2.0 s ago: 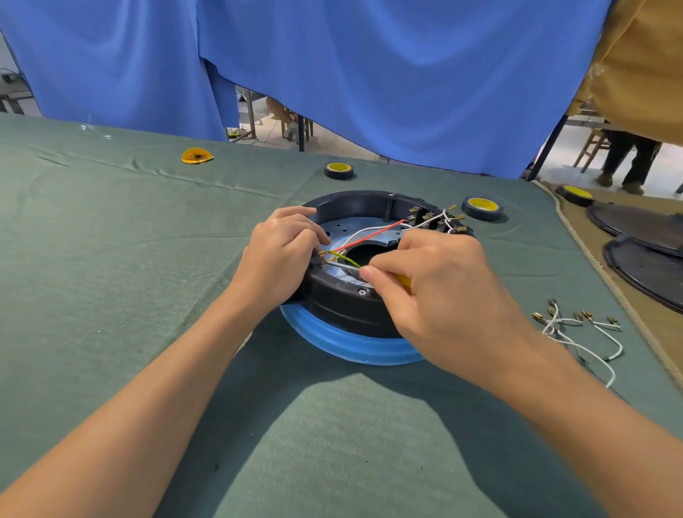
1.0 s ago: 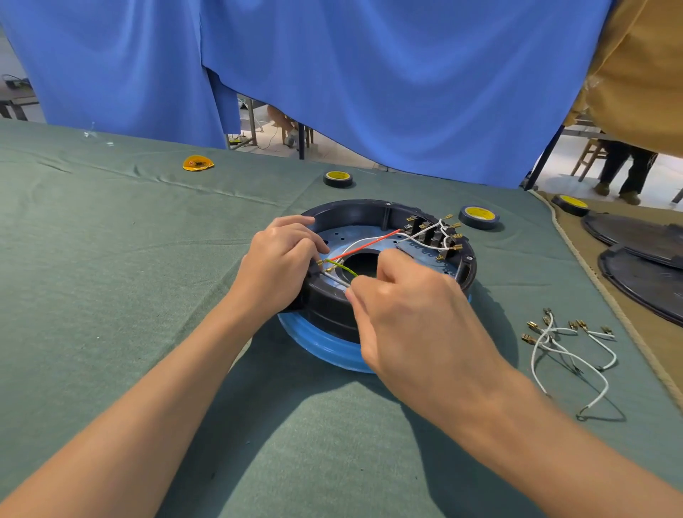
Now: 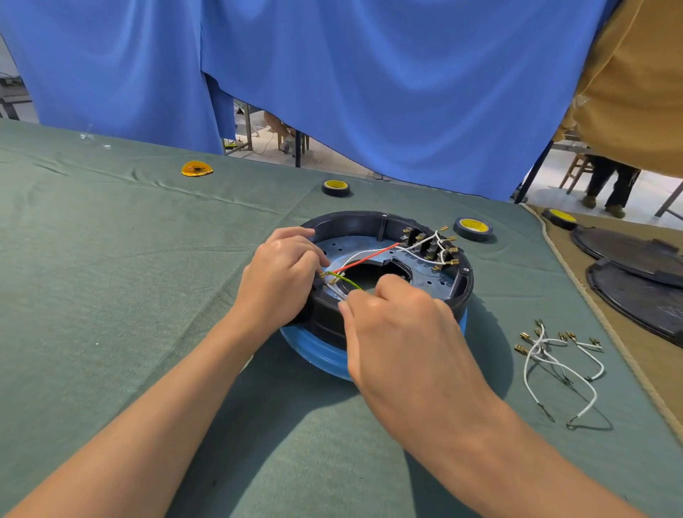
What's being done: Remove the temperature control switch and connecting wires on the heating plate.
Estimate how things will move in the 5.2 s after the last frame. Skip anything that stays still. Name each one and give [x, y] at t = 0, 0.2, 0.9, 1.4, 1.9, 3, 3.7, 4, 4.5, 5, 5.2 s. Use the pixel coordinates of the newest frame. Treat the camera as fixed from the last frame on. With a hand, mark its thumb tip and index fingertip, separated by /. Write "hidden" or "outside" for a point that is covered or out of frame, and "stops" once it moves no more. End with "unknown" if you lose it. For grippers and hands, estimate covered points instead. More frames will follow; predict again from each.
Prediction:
yellow-handled screwdriver: [341, 296] [337, 297] [340, 297] [339, 296] [350, 298] [356, 298] [346, 298] [351, 298] [355, 299] [348, 297] [355, 297]
right hand: [356, 327]/[366, 337] [369, 311]/[365, 337] [354, 330]/[366, 340] [362, 334]/[364, 346] [363, 320]/[373, 328] [350, 288]/[395, 322] [356, 308]/[357, 323] [353, 301]/[359, 320] [351, 300]/[387, 331] [368, 336]/[370, 351] [358, 329]/[373, 337]

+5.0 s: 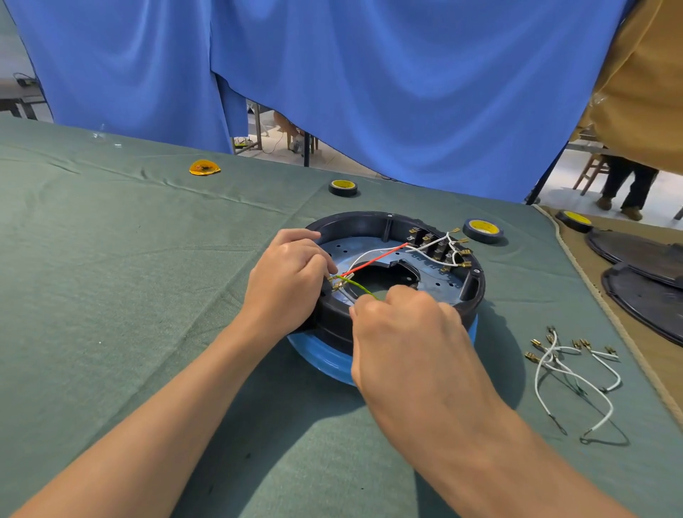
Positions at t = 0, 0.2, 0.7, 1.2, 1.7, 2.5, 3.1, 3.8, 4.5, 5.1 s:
yellow-handled screwdriver: [351, 300] [359, 301] [356, 303] [355, 303] [349, 300] [367, 307] [346, 302] [393, 307] [395, 309] [361, 301]
right hand: [372, 341]/[373, 358] [362, 333]/[377, 343] [366, 338]/[377, 343] [367, 344]/[375, 350] [362, 343]/[369, 351] [361, 302]/[396, 336] [366, 334]/[368, 354] [363, 288]/[415, 327] [364, 295]/[410, 333] [363, 335]/[379, 339]

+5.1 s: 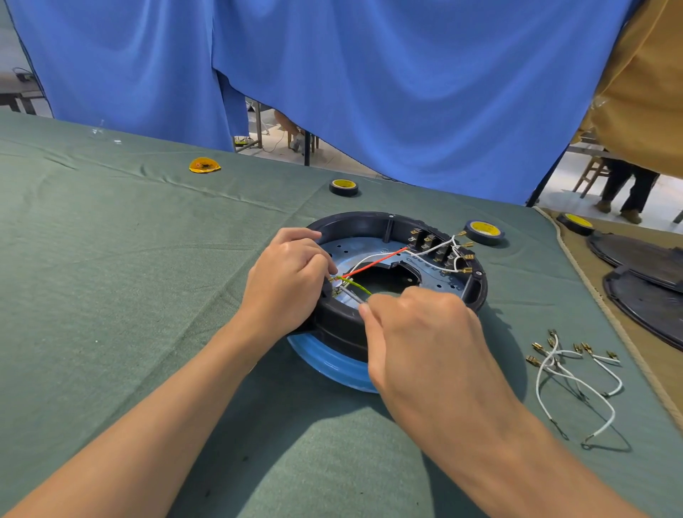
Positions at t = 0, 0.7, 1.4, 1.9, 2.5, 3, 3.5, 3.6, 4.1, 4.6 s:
yellow-handled screwdriver: [362, 302] [403, 204] [379, 192] [470, 145] [614, 236] [634, 350] [502, 289] [459, 297] [416, 303] [426, 282]
white wire harness with brass terminals: [435, 249] [387, 249] [416, 240] [444, 219] [574, 321] [619, 427] [613, 451] stops
left hand: [316, 259]/[341, 278] [316, 258]/[335, 281] [314, 257]/[331, 278] [315, 256]/[331, 280] [310, 261]/[331, 284] [311, 265]/[334, 286] [309, 264]/[334, 286] [310, 262]/[334, 283] [311, 263]/[337, 292] [312, 261]/[334, 280]
right hand: [363, 337]/[380, 342] [360, 228]/[406, 214] [364, 219]/[362, 212] [447, 151]/[441, 156] [569, 243]/[565, 244] [589, 351]/[595, 357] [497, 290]/[479, 274] [452, 293]/[429, 266] [389, 297]/[376, 290] [408, 267]/[398, 275]

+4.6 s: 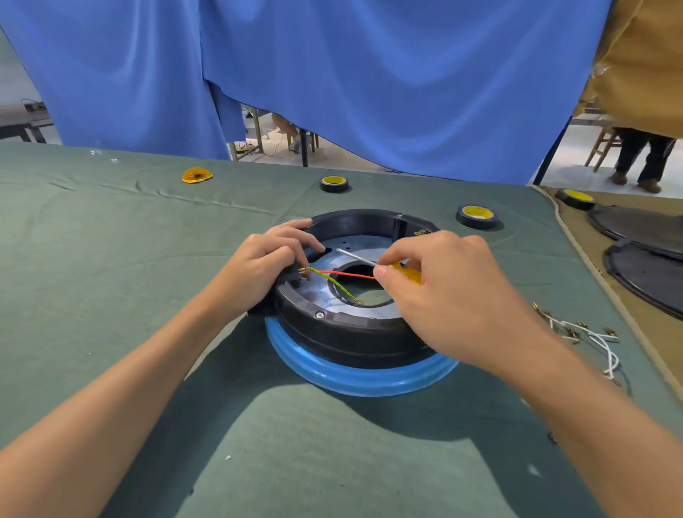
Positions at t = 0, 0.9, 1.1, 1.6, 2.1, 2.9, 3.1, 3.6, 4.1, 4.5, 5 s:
yellow-handled screwdriver: [399, 271] [367, 297] [364, 299] [356, 303] [319, 297] [325, 299] [326, 299] [330, 302] [324, 302] [334, 302] [328, 301]
round black and blue heating plate base: [363, 297] [373, 300] stops
left hand: [292, 260]/[315, 277] [293, 242]/[312, 278] stops
right hand: [378, 258]/[372, 266] [349, 291]/[359, 307] [342, 291]/[358, 316] [340, 301]/[366, 325] [346, 324]/[341, 350] [335, 334]/[348, 343] [329, 330]/[345, 342] [336, 318]/[351, 337] [332, 329]/[343, 340] [347, 323]/[356, 339] [339, 331]/[350, 339]

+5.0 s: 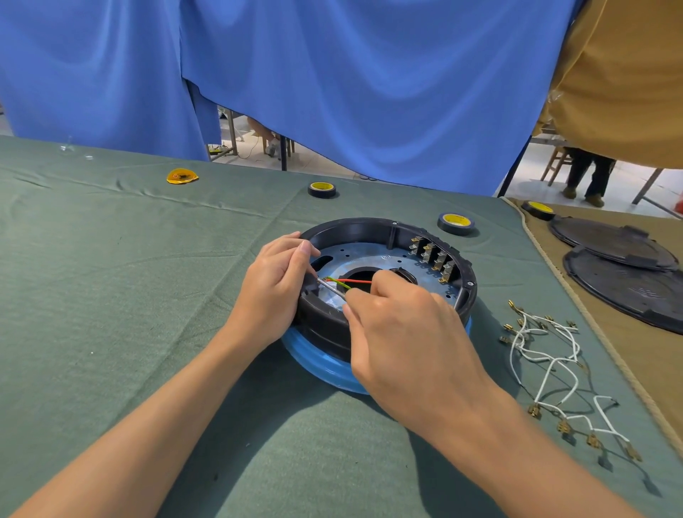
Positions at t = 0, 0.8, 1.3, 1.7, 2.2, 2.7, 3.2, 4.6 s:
yellow-handled screwdriver: [343, 296] [343, 297] [335, 295] [333, 304] [332, 304] [333, 301] [327, 301] [325, 297]
right hand: [352, 323]/[365, 329] [347, 316]/[364, 327] [354, 344]/[366, 346] [338, 327]/[344, 338] [339, 326]/[341, 339] [336, 303]/[343, 333] [338, 356]/[340, 355] [314, 369]/[322, 356]

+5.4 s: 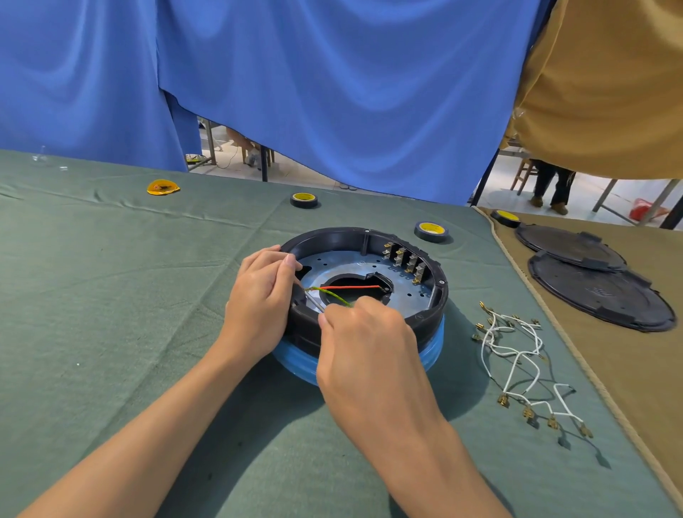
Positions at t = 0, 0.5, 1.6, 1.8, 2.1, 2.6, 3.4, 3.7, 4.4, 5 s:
right hand: [319, 312]/[325, 325] [309, 365]/[311, 358] [318, 321]/[316, 313] [303, 360]/[316, 338] [316, 321]/[314, 334] [320, 309]/[320, 318] [323, 363]/[322, 357] [294, 372]/[300, 362] [320, 309]/[337, 332] [319, 324]/[315, 311]

